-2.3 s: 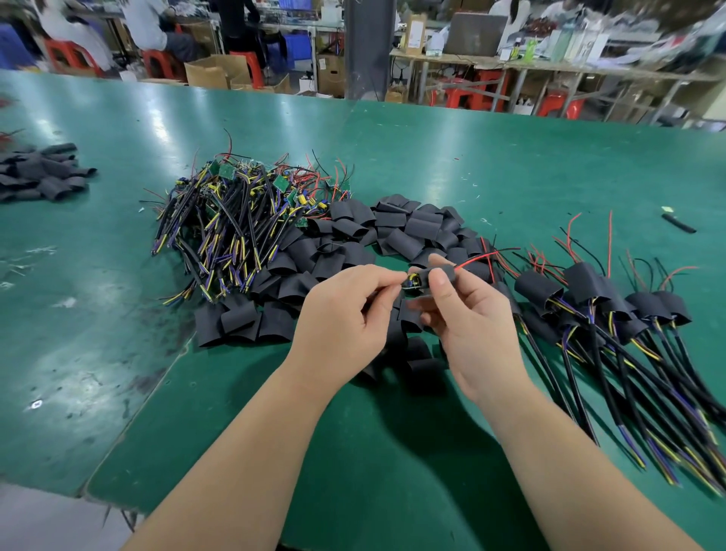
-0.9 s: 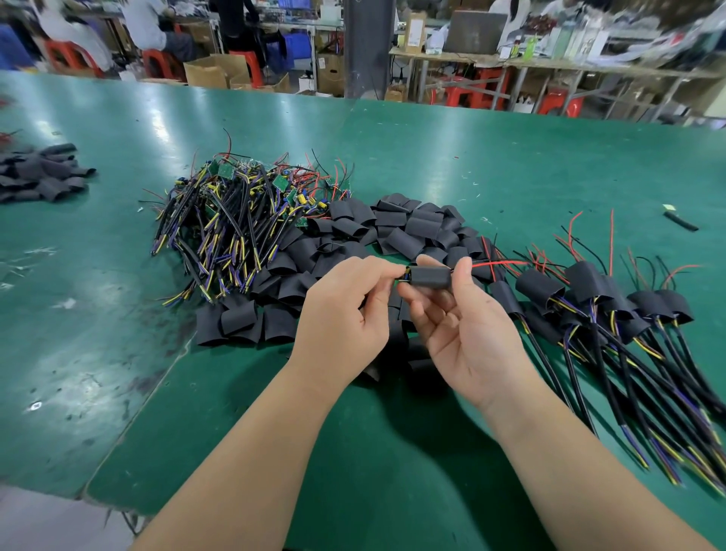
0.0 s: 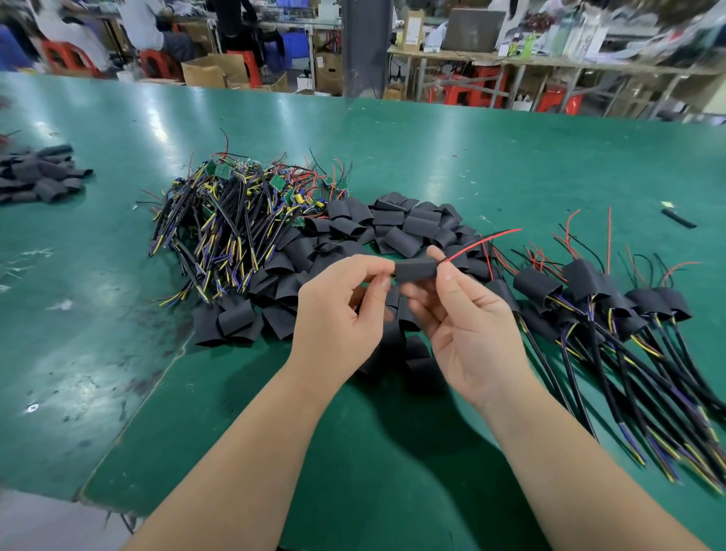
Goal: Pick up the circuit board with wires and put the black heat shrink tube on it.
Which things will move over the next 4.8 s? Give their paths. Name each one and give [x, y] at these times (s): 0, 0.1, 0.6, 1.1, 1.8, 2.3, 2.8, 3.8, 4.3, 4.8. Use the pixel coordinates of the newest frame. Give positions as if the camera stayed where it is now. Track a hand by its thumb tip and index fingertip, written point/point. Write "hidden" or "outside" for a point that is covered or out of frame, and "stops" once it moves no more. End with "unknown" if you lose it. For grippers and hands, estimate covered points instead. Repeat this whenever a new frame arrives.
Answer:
circuit board with wires: [413, 269] [412, 271] [414, 279] [423, 285] [419, 286] [570, 259] hidden hidden hidden hidden
black heat shrink tube: [415, 269] [414, 270] [417, 278] [429, 283] [422, 285] [571, 254] [572, 272] stops
left hand: [381, 273]/[396, 261] [382, 275]/[394, 265] [397, 290]/[386, 266] [401, 292]/[403, 284] [400, 288]/[401, 284] [337, 264]/[348, 266] [282, 241]/[279, 211] [239, 257]/[223, 235] [248, 257]/[243, 265] [274, 199]/[266, 208]
right hand: [437, 273]/[423, 249] [436, 273]/[418, 250] [421, 278]/[412, 256] [430, 282]/[436, 269] [428, 275]/[419, 258] [572, 254]/[589, 229] [492, 296]/[496, 278] [482, 298]/[483, 281] [476, 299]/[478, 280] [462, 294]/[452, 282]

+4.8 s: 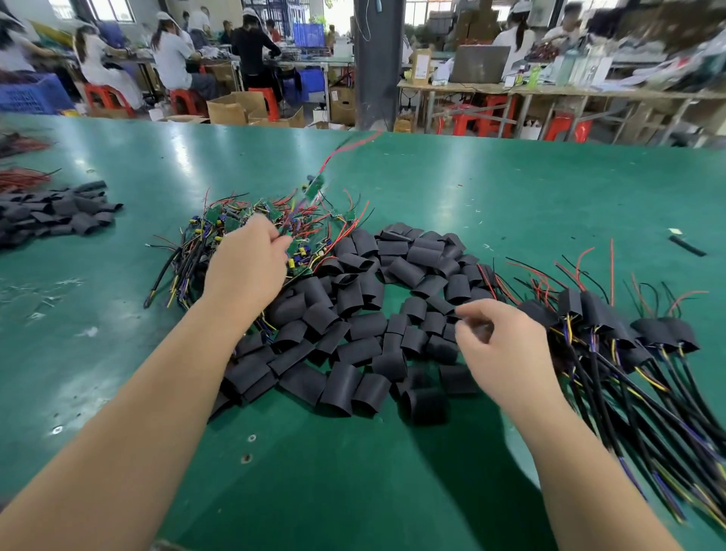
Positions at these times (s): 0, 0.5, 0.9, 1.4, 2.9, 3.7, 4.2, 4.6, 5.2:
circuit board with wires: [313, 187] [429, 308] [430, 327] [352, 277] [392, 324] [398, 343] [395, 347] [401, 356] [409, 333]
black heat shrink tube: hidden hidden hidden hidden [547, 272] [433, 326] [429, 334] [433, 341] [412, 333]
left hand: [283, 235]/[276, 242] [405, 312]/[401, 316] [405, 327]/[408, 337] [330, 288]/[341, 297] [372, 326]/[365, 358] [382, 341]/[364, 376] [381, 350]/[362, 381] [389, 356]/[368, 390] [379, 328]/[384, 351]
right hand: [462, 325]/[452, 313] [451, 304]/[443, 292] [452, 310]/[486, 280] [351, 290]/[367, 280] [546, 273]/[552, 260] [423, 350]/[434, 311] [420, 349]/[417, 322] [429, 370]/[427, 322] [398, 357]/[401, 320]

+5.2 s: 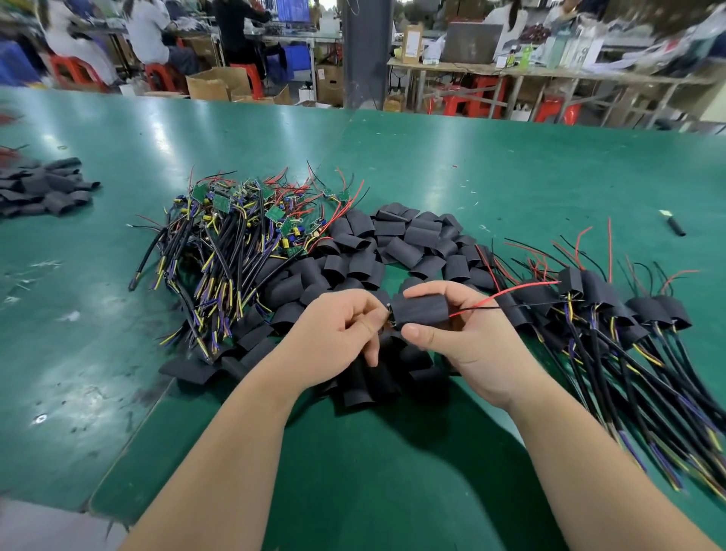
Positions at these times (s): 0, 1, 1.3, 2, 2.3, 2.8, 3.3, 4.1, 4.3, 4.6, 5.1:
circuit board with wires: [413, 311] [421, 295] [562, 246] [564, 285] hidden hidden hidden hidden hidden hidden hidden
black heat shrink tube: [421, 310] [424, 294] [566, 242] [565, 282] [573, 280] [589, 275] stops
circuit board with wires: hidden hidden hidden hidden hidden hidden [390, 183] [443, 286] [382, 256] [368, 268] [341, 248]
left hand: [381, 307]/[387, 330] [390, 304]/[379, 301] [378, 297]/[383, 282] [288, 351]/[235, 324] [395, 369]/[336, 320] [285, 271]/[275, 267] [289, 228]/[295, 220] [399, 295]/[408, 289] [342, 270]/[359, 262] [341, 270]/[348, 276] [313, 259]/[324, 265]
right hand: [403, 336]/[404, 299] [416, 298]/[424, 252] [575, 236]/[605, 228] [539, 282]/[540, 259] [516, 284]/[517, 260] [496, 289]/[491, 271] [465, 288]/[460, 275] [435, 281]/[445, 263] [409, 312]/[409, 290] [380, 305]/[380, 273] [320, 309]/[346, 286]

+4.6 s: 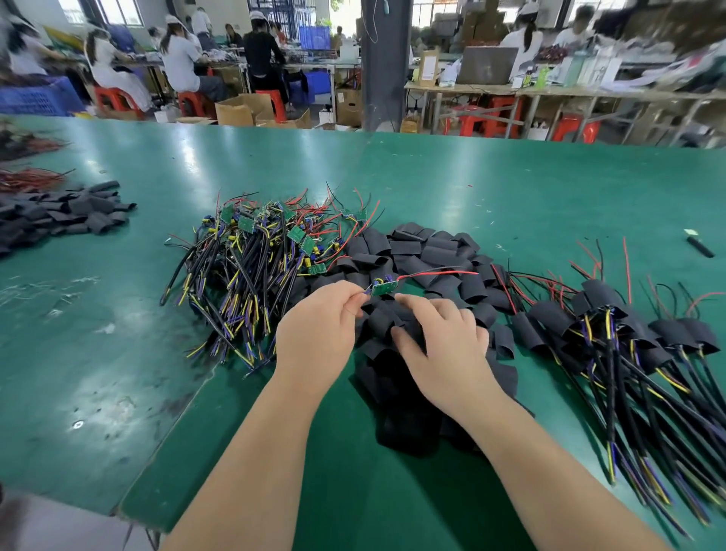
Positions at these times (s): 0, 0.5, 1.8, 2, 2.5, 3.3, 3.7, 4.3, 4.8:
circuit board with wires: [383, 287] [358, 268] [400, 295] [408, 300] [421, 304] [427, 317] [420, 304] [422, 308] [435, 315]
black heat shrink tube: hidden hidden [549, 277] [525, 284] [464, 301] [454, 320] [462, 302] [453, 306] [443, 314]
left hand: [357, 288]/[364, 295] [331, 278]/[341, 283] [377, 299]/[387, 289] [381, 304]/[393, 293] [391, 305]/[401, 293] [398, 306]/[414, 300] [387, 299]/[401, 290] [394, 300]/[406, 291] [398, 312]/[407, 305]
right hand: [395, 323]/[395, 292] [337, 326]/[362, 304] [584, 267]/[544, 263] [548, 269]/[533, 268] [460, 297]/[453, 287] [451, 292]/[446, 312] [459, 299]/[445, 273] [452, 302]/[437, 286] [445, 308]/[427, 298]

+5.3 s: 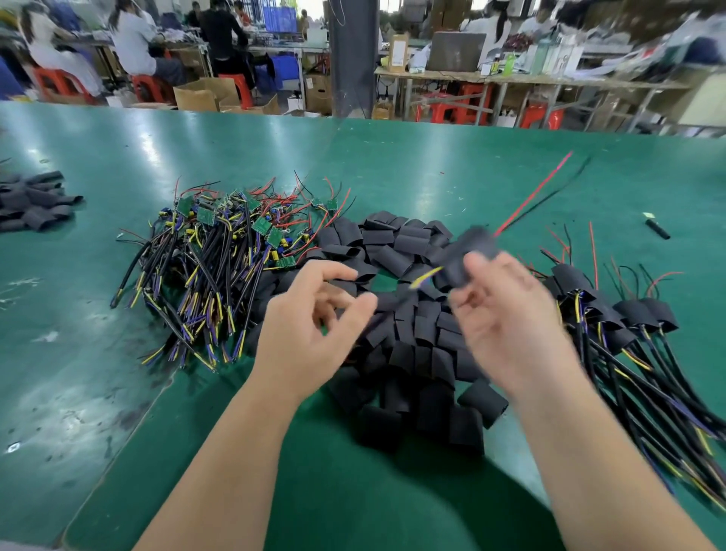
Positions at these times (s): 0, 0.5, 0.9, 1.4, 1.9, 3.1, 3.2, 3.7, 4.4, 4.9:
circuit board with wires: [463, 259] [556, 278] hidden hidden hidden hidden hidden hidden hidden hidden
black heat shrink tube: [465, 257] [555, 273] hidden hidden hidden hidden hidden hidden hidden hidden
circuit board with wires: hidden hidden hidden [349, 209] [427, 293] [354, 272] [356, 274] [356, 276] [369, 310] [371, 314]
black heat shrink tube: hidden hidden hidden hidden hidden hidden hidden [382, 298] [500, 265] [509, 270]
left hand: [370, 293]/[358, 281] [263, 284]/[260, 268] [259, 264]/[248, 277] [300, 252]/[326, 213] [397, 297]/[401, 303] [333, 291]/[323, 313] [335, 293]/[323, 315] [335, 294]/[323, 314] [338, 305]/[322, 334] [341, 308]/[328, 333]
right hand: [469, 263]/[478, 246] [576, 264]/[593, 247] [511, 290]/[505, 280] [485, 323]/[477, 326] [422, 294]/[420, 289] [362, 307]/[368, 296] [372, 308]/[376, 305] [368, 309]/[375, 275] [521, 251]/[507, 251] [526, 254]/[507, 262]

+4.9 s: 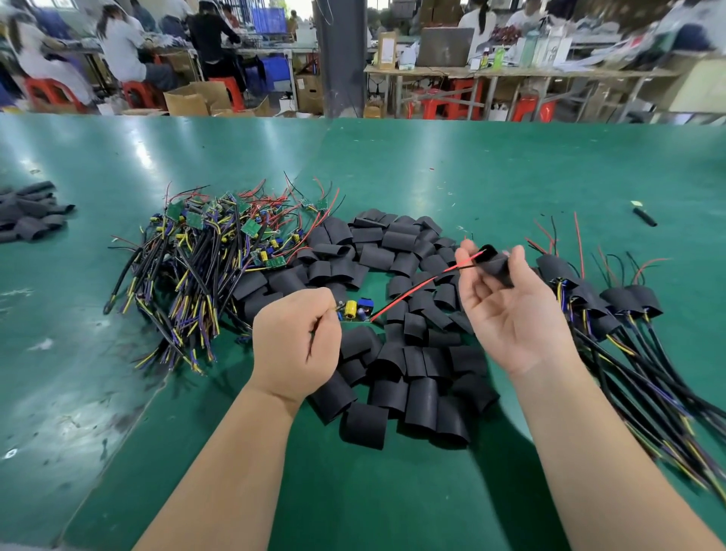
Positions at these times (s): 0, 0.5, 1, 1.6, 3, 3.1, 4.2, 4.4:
circuit board with wires: [356, 310] [355, 310] [390, 297] [394, 294] [553, 234] [547, 268] hidden hidden
black heat shrink tube: [492, 262] [507, 258] [427, 277] [427, 284] [552, 231] [545, 263] hidden hidden
left hand: [326, 305]/[314, 330] [328, 306]/[315, 331] [360, 297]/[350, 326] [364, 294]/[350, 326] [291, 291]/[276, 245] [272, 296]/[261, 261] [293, 293]/[320, 274] [286, 302]/[314, 292]
right hand: [509, 246]/[490, 255] [527, 232]/[494, 233] [428, 273]/[420, 274] [431, 267]/[429, 277] [548, 235]/[562, 230] [553, 258]/[564, 244] [402, 296]/[394, 255] [442, 276]/[439, 246]

